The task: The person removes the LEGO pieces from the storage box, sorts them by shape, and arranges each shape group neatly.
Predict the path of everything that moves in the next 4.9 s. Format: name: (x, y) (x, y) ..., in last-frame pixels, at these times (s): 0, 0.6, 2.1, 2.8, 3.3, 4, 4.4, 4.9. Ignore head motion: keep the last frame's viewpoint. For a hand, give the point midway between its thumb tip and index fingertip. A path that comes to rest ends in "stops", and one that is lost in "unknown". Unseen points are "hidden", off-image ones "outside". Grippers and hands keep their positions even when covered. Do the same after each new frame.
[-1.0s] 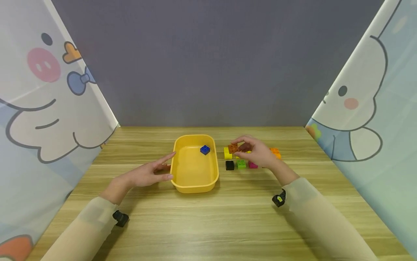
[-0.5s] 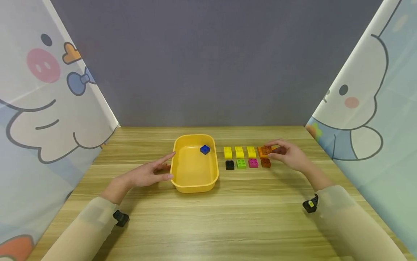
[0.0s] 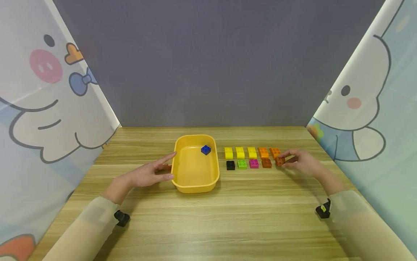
blue square LEGO brick: (206, 150) (206, 150) (206, 150) (206, 150) (205, 151) (195, 160) stops
right hand: (284, 164) (283, 165) (257, 153) (207, 144) (202, 150) (192, 162) (192, 164) (191, 166)

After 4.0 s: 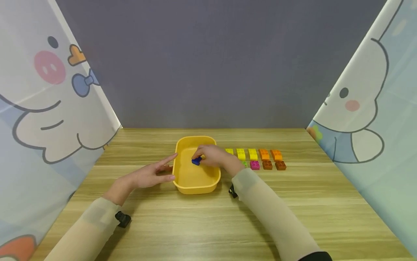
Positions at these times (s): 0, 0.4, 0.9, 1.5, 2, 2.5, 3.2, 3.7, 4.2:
blue square LEGO brick: (196, 161) (195, 162) (195, 164) (193, 158) (207, 149) (249, 149) (293, 159) (294, 164) (294, 164)
right hand: (193, 163) (193, 165) (193, 167) (192, 161) (205, 152) (249, 151) (296, 161) (297, 165) (297, 165)

